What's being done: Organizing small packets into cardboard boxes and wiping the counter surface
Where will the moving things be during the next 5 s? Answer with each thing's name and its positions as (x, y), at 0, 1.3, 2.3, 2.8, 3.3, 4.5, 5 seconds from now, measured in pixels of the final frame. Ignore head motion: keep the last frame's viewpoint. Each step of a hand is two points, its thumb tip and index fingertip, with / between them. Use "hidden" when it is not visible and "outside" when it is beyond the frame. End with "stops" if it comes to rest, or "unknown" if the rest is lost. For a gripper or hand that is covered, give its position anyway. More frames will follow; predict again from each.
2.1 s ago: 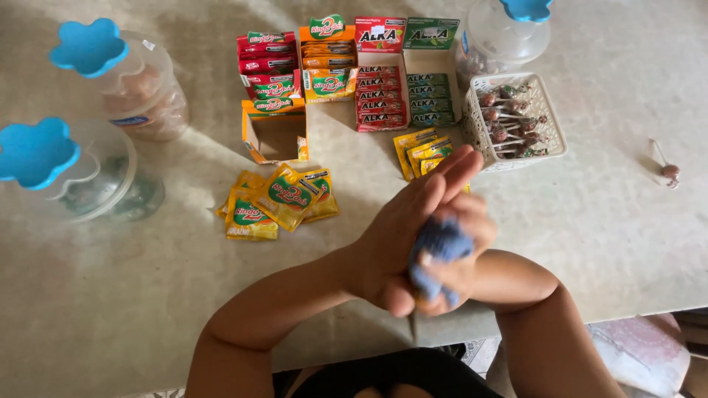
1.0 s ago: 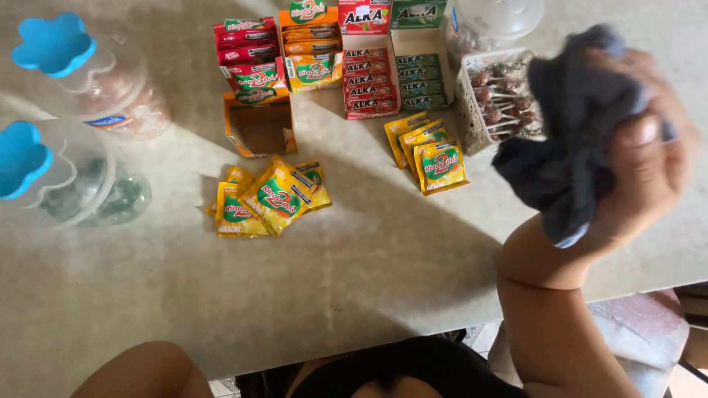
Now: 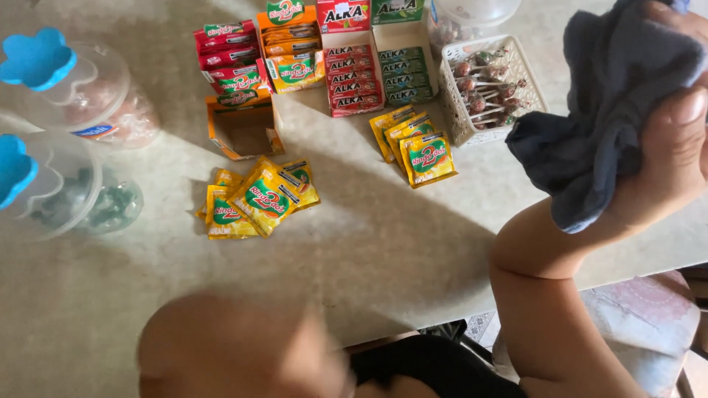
blue cloth: (608, 116) (368, 136) (356, 274) (491, 176) (492, 165) (388, 106) (338, 184)
yellow drink-mix packet: (427, 158) (354, 99) (278, 247) (258, 207) (254, 245) stops
yellow drink-mix packet: (406, 134) (406, 134) (406, 134) (406, 134) (415, 143) (349, 171) (318, 194)
left hand: (317, 373)/(289, 374) (341, 176)/(360, 101) (269, 208)/(299, 192) (254, 165)/(242, 159) (410, 152)/(396, 124) (360, 196)/(358, 144) (297, 146)/(325, 125)
right hand: (691, 96)/(653, 16) (352, 191)/(344, 135) (328, 226)/(295, 217) (522, 197)/(464, 151) (514, 184)/(460, 136) (385, 135)/(368, 78) (344, 228)/(322, 167)

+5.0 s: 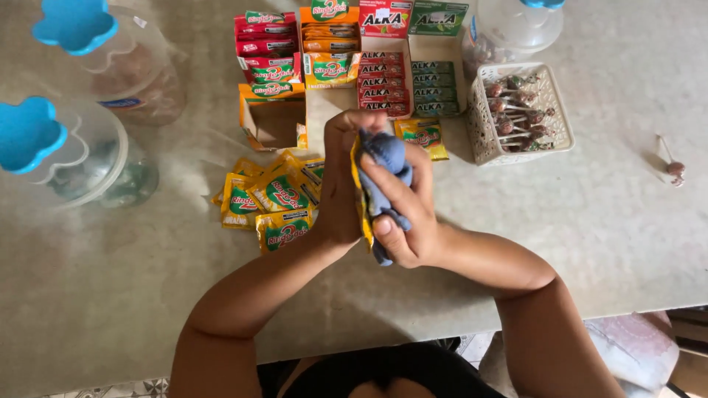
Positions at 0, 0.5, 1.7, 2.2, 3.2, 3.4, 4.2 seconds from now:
blue cloth: (384, 182) (389, 240) (683, 151) (607, 126) (426, 152) (390, 180) (416, 216)
yellow drink-mix packet: (361, 190) (387, 232) (325, 175) (325, 175) (325, 175) (325, 175) hidden
yellow drink-mix packet: (421, 138) (421, 138) (418, 141) (404, 198) (406, 201) (370, 197) (396, 203)
left hand: (348, 141)/(372, 124) (373, 225)/(378, 171) (413, 152)/(413, 153) (396, 211)/(398, 168) (432, 243)/(417, 155) (420, 257)/(411, 257) (402, 193)/(373, 183)
right hand: (385, 226)/(369, 164) (389, 213)/(347, 185) outside (605, 176)/(619, 89) (432, 196)/(428, 137) (377, 230)/(383, 188) (436, 206)/(393, 162)

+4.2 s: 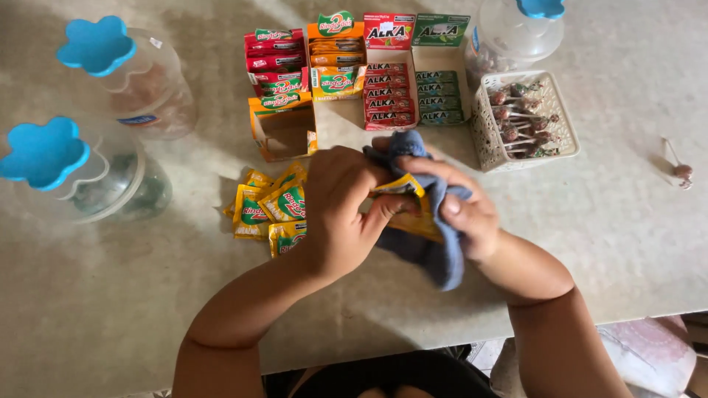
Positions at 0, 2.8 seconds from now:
blue cloth: (431, 216) (553, 220)
yellow drink-mix packet: (409, 206) (312, 209)
left hand: (414, 196)/(385, 187) (271, 396)/outside
right hand: (447, 208)/(404, 167) (319, 218)/(307, 172)

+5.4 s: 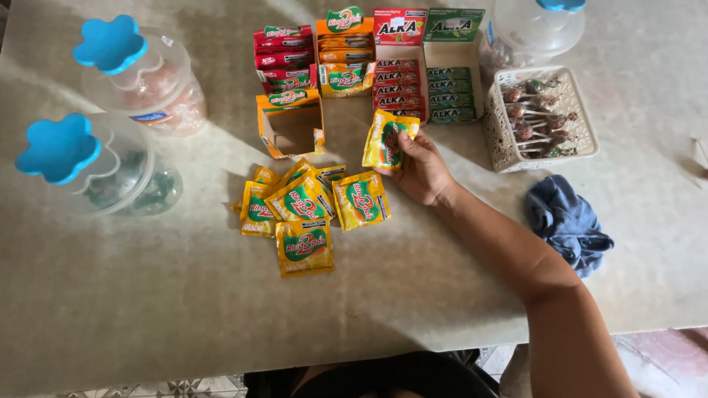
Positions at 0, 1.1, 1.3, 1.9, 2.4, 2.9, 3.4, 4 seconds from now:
orange cardboard display box: (291, 123) (292, 113) (303, 117) (403, 165) (405, 180) (309, 116) (302, 114) (310, 116)
yellow drink-mix packet: (361, 200) (361, 200) (361, 200) (361, 200) (361, 203) (361, 206) (392, 156) (407, 134)
yellow drink-mix packet: (389, 142) (398, 142) (412, 134) (416, 158) (405, 176) (312, 115) stops
left hand: outside (293, 151)/(268, 107) (287, 141)/(251, 86) (377, 151)/(381, 122) (375, 154)/(371, 136) (246, 91)/(277, 72) (238, 88)/(269, 70) (249, 88)/(277, 74)
right hand: (399, 132)/(392, 128) (414, 126)/(399, 128) (424, 116)/(407, 121) (417, 146)/(455, 77) (383, 173)/(459, 78) (356, 226)/(363, 164) (396, 152)/(399, 130) (403, 142)/(413, 101)

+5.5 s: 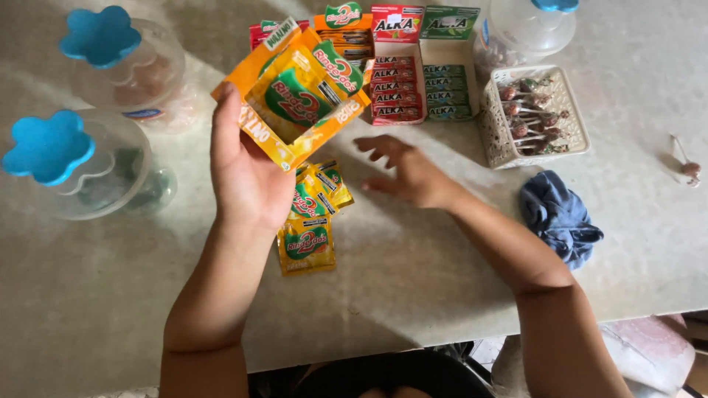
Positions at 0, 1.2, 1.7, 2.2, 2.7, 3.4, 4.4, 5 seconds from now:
orange cardboard display box: (294, 94) (311, 99) (362, 130) (380, 139) (381, 147) (316, 104) (318, 103) (362, 130)
yellow drink-mix packet: (299, 95) (315, 101) (359, 131) hidden hidden hidden hidden hidden
yellow drink-mix packet: (310, 199) (310, 199) hidden hidden hidden (320, 202) (382, 139) (407, 101)
yellow drink-mix packet: hidden (447, 81) (443, 97) (394, 132) (383, 145) (319, 105) (321, 103) (357, 132)
left hand: (228, 77)/(248, 66) (260, 85)/(277, 72) (326, 115)/(320, 109) (335, 115)/(329, 108) (344, 124)/(338, 115) (264, 82)/(280, 71) (265, 81)/(279, 70) (321, 120)/(318, 114)
right hand: (365, 186)/(358, 145) (457, 80)/(448, 69) (439, 103)/(446, 70) (409, 140)/(416, 82) (404, 150)/(413, 130) (321, 226)/(330, 173) (388, 143)/(380, 119) (400, 127)/(435, 56)

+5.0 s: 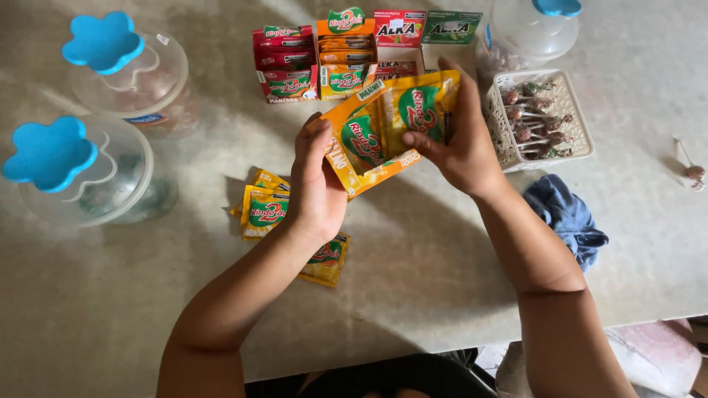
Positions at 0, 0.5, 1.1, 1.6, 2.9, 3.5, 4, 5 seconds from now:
orange cardboard display box: (368, 138) (364, 134) (327, 113) (336, 121) (336, 121) (337, 121) (360, 131) (265, 84)
yellow drink-mix packet: (418, 112) (366, 132) (328, 114) (339, 120) (338, 119) (337, 121) hidden hidden
yellow drink-mix packet: hidden hidden (329, 202) (341, 201) (346, 186) (431, 67) (388, 107) (268, 82)
left hand: (328, 128)/(324, 122) (320, 115)/(327, 111) (271, 96)/(289, 87) (287, 97)/(303, 91) (284, 97)/(300, 87) (289, 106)/(305, 95) (313, 118)/(328, 109) (195, 89)/(220, 54)
right hand: (407, 134)/(441, 63) (420, 131)/(408, 107) (322, 219)/(328, 183) (333, 229)/(330, 175) (355, 178)/(348, 152) (449, 83)/(458, 47) (411, 128)/(427, 78) (335, 276)/(322, 215)

